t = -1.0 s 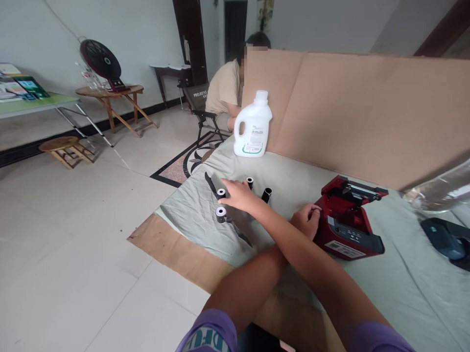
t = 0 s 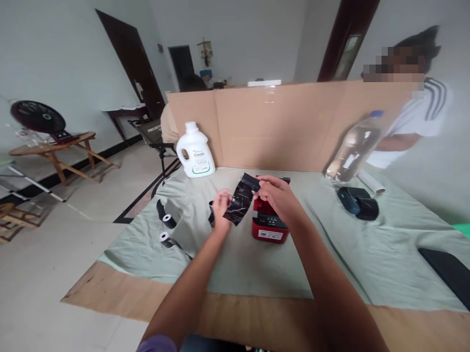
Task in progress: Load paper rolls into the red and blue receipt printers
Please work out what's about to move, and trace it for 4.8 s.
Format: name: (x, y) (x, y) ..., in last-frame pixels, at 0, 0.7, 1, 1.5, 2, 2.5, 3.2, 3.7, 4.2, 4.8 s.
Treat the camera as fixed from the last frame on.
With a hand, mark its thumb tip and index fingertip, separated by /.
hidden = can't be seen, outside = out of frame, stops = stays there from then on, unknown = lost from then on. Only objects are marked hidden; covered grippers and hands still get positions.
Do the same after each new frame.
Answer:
red receipt printer: (270, 219) (270, 219) (270, 219) (270, 219) (270, 219) (273, 217) (272, 216) (274, 215) (211, 168) (201, 181)
black paper roll with white core: (250, 184) (271, 186) (276, 190) (267, 204) (271, 208) hidden hidden hidden hidden hidden
right hand: (258, 182)/(255, 180) (277, 190)/(270, 187) (282, 192)/(278, 191) (275, 206)/(272, 202) (277, 195)/(281, 202) (287, 196)/(286, 194) (286, 211)/(285, 200) (281, 230)/(286, 209) (212, 181)/(219, 163) (206, 189)/(209, 176)

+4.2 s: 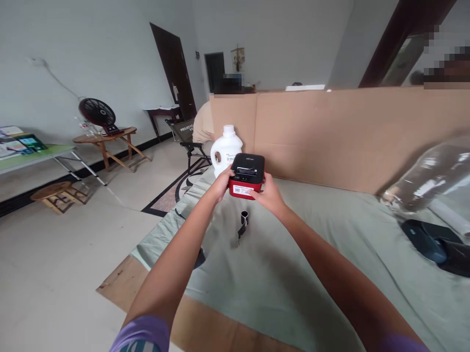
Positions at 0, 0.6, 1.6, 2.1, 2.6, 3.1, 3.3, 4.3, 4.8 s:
red receipt printer: (248, 176) (231, 188) stops
dark blue receipt printer: (436, 244) (436, 244) (404, 246) (314, 239) (318, 243) stops
left hand: (236, 177)/(241, 164) (220, 182)/(222, 180) (369, 344)/(371, 309) (362, 339)/(361, 313) (325, 263)/(325, 264) (302, 229)/(302, 229) unknown
right hand: (249, 191)/(258, 172) (238, 197)/(241, 184) (381, 238)/(404, 229) (296, 237)/(312, 223) (334, 221)/(327, 214) (336, 225)/(329, 213) (335, 224)/(332, 212) (337, 225)/(336, 211) (340, 225)/(335, 212)

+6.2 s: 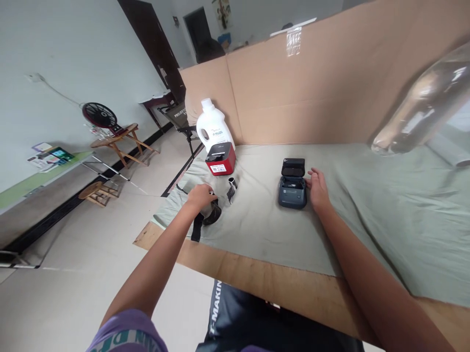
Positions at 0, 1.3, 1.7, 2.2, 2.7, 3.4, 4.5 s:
black paper roll with white core: hidden (300, 174) (292, 184) (293, 179) hidden hidden hidden
left hand: (217, 196)/(213, 192) (295, 178)/(297, 176) (294, 185)/(295, 179) (295, 182)/(295, 175) (299, 186)/(300, 179) (290, 210)/(297, 206) (277, 193)/(285, 184)
right hand: (314, 173)/(309, 168) (320, 172)/(315, 169) (320, 172)/(316, 170) (320, 171)/(315, 169) (319, 172)/(314, 168) (304, 173)/(300, 167) (300, 186)/(297, 172)

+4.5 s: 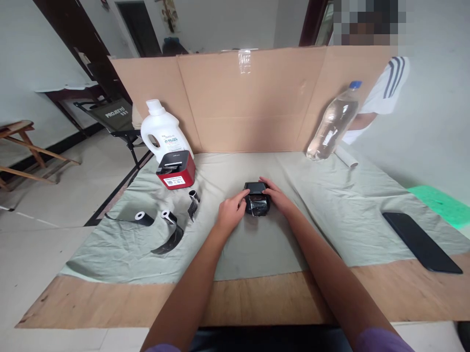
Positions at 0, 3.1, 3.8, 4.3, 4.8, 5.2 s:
red receipt printer: (176, 170) (176, 170) (175, 168) (235, 165) (260, 190) (261, 191)
dark blue receipt printer: (256, 198) (337, 171) stops
left hand: (243, 200)/(249, 190) (246, 171)/(251, 163) (164, 168)/(168, 166) (222, 169)/(217, 158) (254, 202)/(241, 183) (250, 202)/(247, 189)
right hand: (262, 191)/(258, 177) (259, 189)/(262, 178) (176, 179)/(183, 158) (233, 181)/(249, 155) (263, 205)/(276, 181) (263, 206)/(278, 182)

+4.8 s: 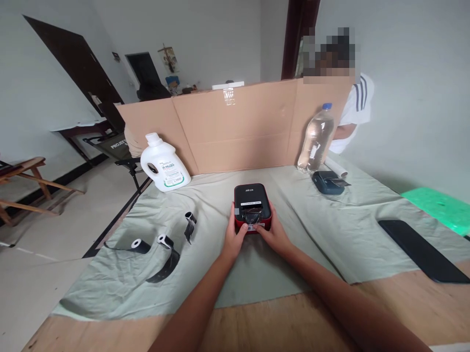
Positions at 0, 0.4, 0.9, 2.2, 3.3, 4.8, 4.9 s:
black paper roll with white core: hidden hidden hidden hidden (157, 207) (169, 214) (169, 214)
black paper roll with white core: (166, 242) (166, 242) (166, 242) (166, 242) (166, 242) (209, 221) (230, 208)
left hand: (245, 221)/(234, 202) (241, 221)/(239, 208) (233, 213)/(239, 214) (250, 234)/(251, 215) unknown
right hand: (255, 223)/(266, 198) (255, 224)/(269, 198) (255, 225)/(267, 198) (251, 204)/(248, 204) (161, 209)/(161, 203) (209, 224)/(199, 216) (229, 210)/(219, 203)

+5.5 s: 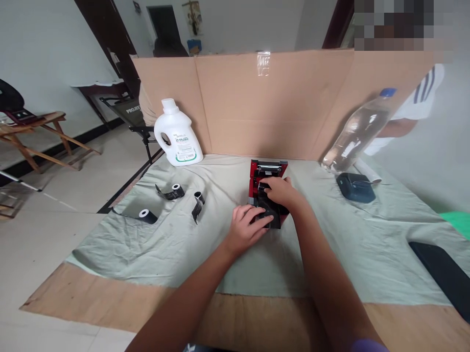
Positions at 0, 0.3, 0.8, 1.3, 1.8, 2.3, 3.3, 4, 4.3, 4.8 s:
red receipt printer: (268, 198) (268, 198) (268, 200) (268, 201) (269, 200) (268, 202) (189, 167) stops
dark blue receipt printer: (355, 188) (355, 188) (355, 188) (355, 188) (355, 188) (355, 188) (355, 188) (361, 192) (354, 188) (334, 194)
black paper roll with white core: (178, 191) (178, 191) (178, 191) (178, 191) (178, 191) (178, 191) (178, 191) (177, 194) (180, 204) (180, 206)
left hand: (263, 225)/(271, 218) (261, 221)/(272, 214) (262, 220)/(273, 215) (263, 221)/(273, 216) (258, 216)/(257, 194) (262, 219)/(248, 190) (183, 176)/(184, 170) (176, 195)/(176, 193) (176, 209)/(185, 203) (222, 222)/(232, 206)
right hand: (268, 188)/(258, 183) (267, 191)/(258, 186) (285, 164)/(282, 170) (282, 194)/(279, 180) (282, 195)/(280, 181) unknown

